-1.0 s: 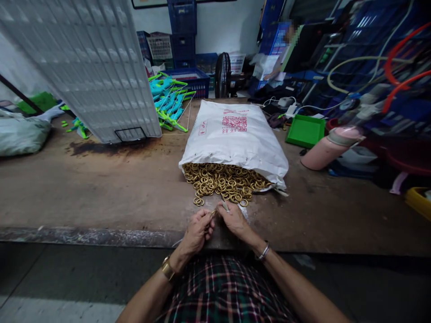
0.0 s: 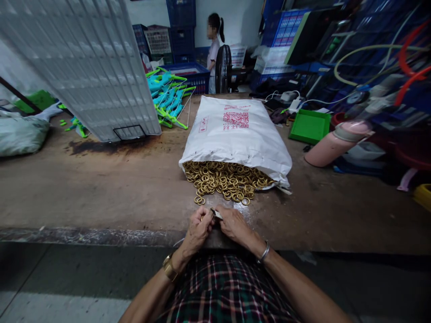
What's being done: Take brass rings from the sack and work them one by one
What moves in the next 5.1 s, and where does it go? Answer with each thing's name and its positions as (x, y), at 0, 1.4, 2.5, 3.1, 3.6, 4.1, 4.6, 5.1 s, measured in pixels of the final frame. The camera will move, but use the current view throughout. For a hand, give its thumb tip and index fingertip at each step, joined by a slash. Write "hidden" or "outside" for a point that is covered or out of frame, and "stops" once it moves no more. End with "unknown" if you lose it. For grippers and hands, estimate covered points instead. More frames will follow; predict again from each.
small white-handled knife: (217, 214) (219, 200) (219, 202) (213, 209) (210, 200) (205, 214) (208, 201) (203, 198)
brass ring: hidden (208, 206) (210, 210) (206, 209) (201, 211) hidden hidden hidden
left hand: (214, 211)/(210, 221) (207, 206)/(210, 205) (209, 209)/(210, 214) (208, 208)/(208, 214) (201, 213)/(202, 218) (198, 212)/(199, 218) (198, 219)/(199, 226) (192, 214)/(195, 212)
right hand: (223, 219)/(216, 215) (209, 203)/(212, 206) (213, 203)/(215, 211) (218, 217)/(211, 213) (211, 202)/(210, 202) (212, 218)/(205, 216) (212, 206)/(209, 204) (209, 203)/(205, 194)

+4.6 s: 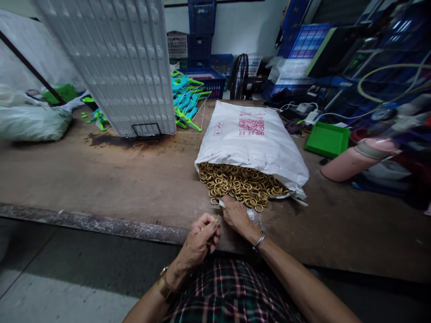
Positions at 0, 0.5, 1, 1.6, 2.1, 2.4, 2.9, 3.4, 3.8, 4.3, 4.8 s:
small white-handled knife: (221, 204) (215, 199) (229, 204) (231, 214) (234, 209) (237, 213) (241, 212) (243, 214) (232, 219) (231, 219) (255, 218)
brass ring: (214, 201) (218, 203) (221, 206) (223, 218) hidden hidden hidden hidden hidden hidden hidden
left hand: (215, 219)/(214, 226) (208, 214)/(209, 212) unknown
right hand: (224, 209)/(221, 206) (221, 205)/(217, 196) (227, 204)/(222, 203) (224, 212)/(224, 220) (227, 211)/(229, 216) (230, 213)/(231, 219) (232, 211)/(232, 217) (236, 213)/(235, 219) (237, 227)/(228, 223) (236, 225)/(227, 221) (250, 216)/(250, 223)

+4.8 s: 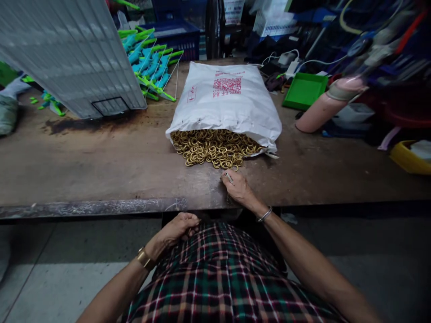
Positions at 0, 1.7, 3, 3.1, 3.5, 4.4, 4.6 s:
small white-handled knife: (229, 177) (235, 146) (221, 149) (222, 151) (227, 144) (234, 153) (248, 166)
pile of brass rings: (214, 148) (208, 151) (211, 156) (210, 158) (206, 158) stops
left hand: (200, 219)/(196, 226) (208, 216)/(211, 217) (203, 152)/(203, 144) (203, 154)/(203, 147) (188, 154)/(188, 151) (186, 169)/(181, 159) (195, 181)/(185, 166)
right hand: (224, 176)/(224, 182) (240, 149)/(234, 137) (226, 153)/(216, 141) (226, 154)/(216, 143) (226, 148)/(220, 138) (231, 156)/(225, 146) (243, 166)/(238, 164)

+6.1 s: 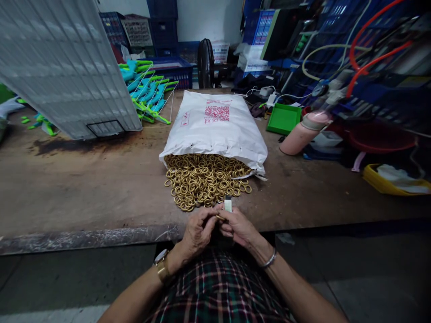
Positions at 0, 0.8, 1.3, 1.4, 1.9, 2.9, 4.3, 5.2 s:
small white-handled knife: (228, 205) (224, 209) (217, 220) (217, 221) (215, 217) hidden (219, 202) (236, 200)
brass ring: (220, 218) (216, 219) (211, 217) (211, 217) (210, 216) (205, 220) hidden hidden
brass ring: hidden hidden hidden hidden hidden hidden (208, 209) (216, 219)
left hand: (214, 218)/(220, 213) (218, 218)/(217, 226) (214, 217)/(213, 222) (213, 217)/(212, 222) (213, 221)/(212, 228) (210, 206)/(210, 209) (207, 209)/(208, 216) (213, 217)/(212, 225)
right hand: (215, 210)/(218, 212) (217, 209)/(219, 220) (221, 225)/(214, 226) (222, 225)/(213, 224) (222, 222)/(214, 216) unknown

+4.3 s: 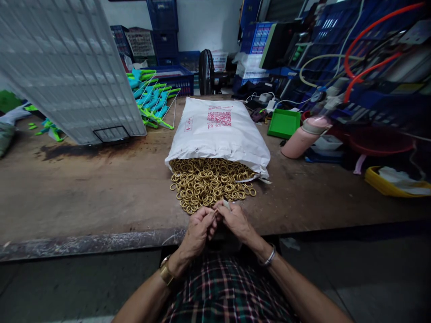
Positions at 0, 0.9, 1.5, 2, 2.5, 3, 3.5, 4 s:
small white-handled knife: (226, 205) (241, 203) (243, 197) (238, 199) (225, 201) (224, 199) (226, 201) (217, 208)
brass ring: (215, 212) (224, 221) (214, 231) hidden hidden hidden hidden hidden
brass ring: hidden hidden hidden (223, 202) (215, 204) (214, 206) (215, 205) (211, 207)
left hand: (215, 211)/(216, 219) (222, 219)/(221, 228) (217, 212)/(218, 222) (218, 201)/(218, 201) (216, 206)/(217, 211) (213, 206)/(214, 214) (213, 205)/(212, 213) (212, 205)/(211, 211)
right hand: (218, 206)/(216, 212) (242, 207)/(237, 202) (247, 199)/(242, 197) (227, 198)/(228, 204) (216, 200)/(221, 207) (215, 199)/(218, 208) (219, 200)/(219, 208) (224, 212)/(216, 210)

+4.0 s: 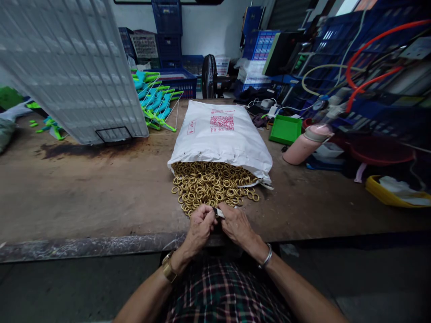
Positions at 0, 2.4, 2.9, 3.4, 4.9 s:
small white-handled knife: (219, 213) hidden hidden (217, 213) (215, 223)

